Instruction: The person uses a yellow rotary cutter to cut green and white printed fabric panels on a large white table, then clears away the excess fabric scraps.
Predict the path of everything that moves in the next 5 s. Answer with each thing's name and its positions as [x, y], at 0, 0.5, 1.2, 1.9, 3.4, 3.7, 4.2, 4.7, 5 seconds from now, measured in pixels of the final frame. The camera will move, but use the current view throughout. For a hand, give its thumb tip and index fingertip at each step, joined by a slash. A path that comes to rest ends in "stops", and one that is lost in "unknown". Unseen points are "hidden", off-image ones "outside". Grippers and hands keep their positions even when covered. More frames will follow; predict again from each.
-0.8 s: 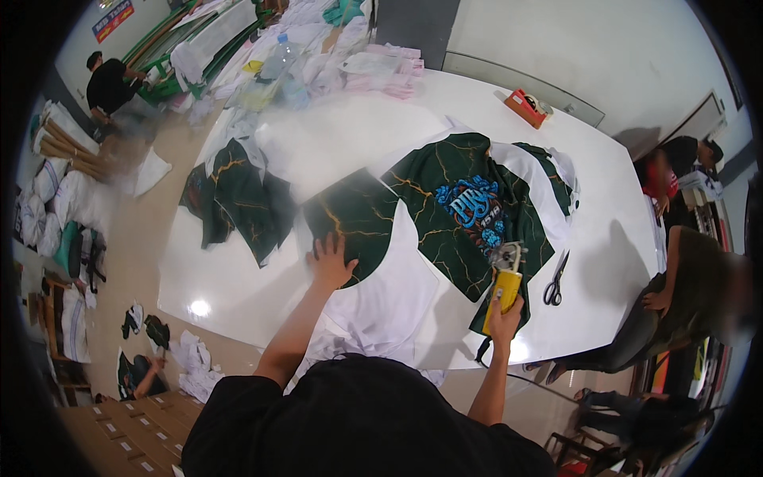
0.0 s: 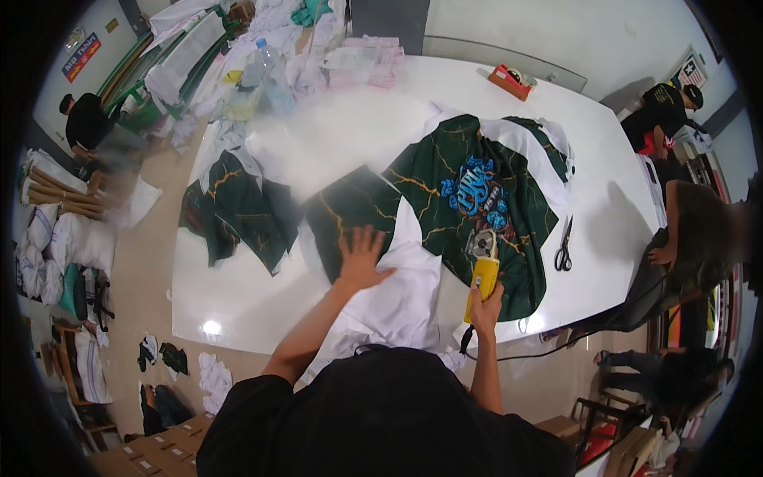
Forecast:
yellow rotary cutter: [485, 270] [443, 283] [434, 268] [434, 246] [427, 219] [423, 209] [414, 197] [403, 185] [398, 182]
left hand: [393, 271]/[379, 233] [397, 310]/[389, 293] stops
right hand: [475, 287]/[492, 280] [440, 307]/[458, 295] [424, 291]/[446, 279] [429, 267]/[448, 258] [428, 239]/[443, 225] [426, 232]/[439, 215] [421, 218]/[431, 199] [411, 205]/[421, 188] [406, 200]/[415, 183]

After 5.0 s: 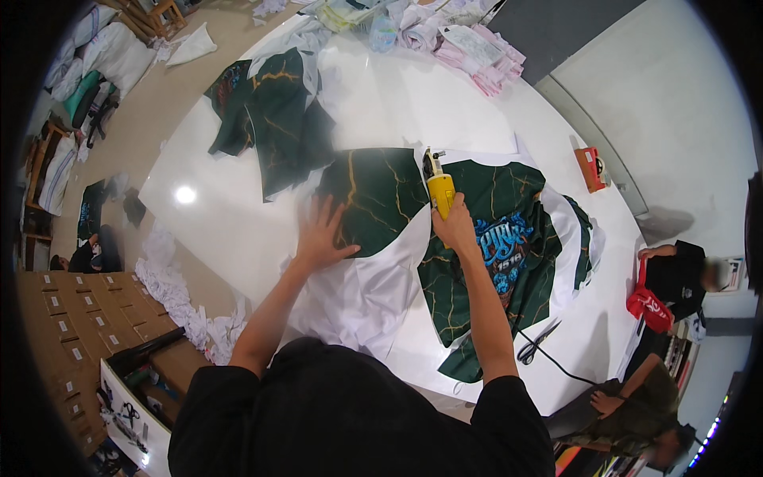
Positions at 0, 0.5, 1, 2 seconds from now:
yellow rotary cutter: [440, 188] [436, 156] [508, 280] [514, 323]
small green panel with white excess fabric: [367, 240] [360, 247] [301, 241] [303, 262]
large green panel with blue logo: [496, 250] [496, 250] [496, 250] [433, 231]
right hand: [435, 211]/[455, 200] [429, 171]/[450, 171] [502, 287]/[504, 288] [511, 327]/[510, 327]

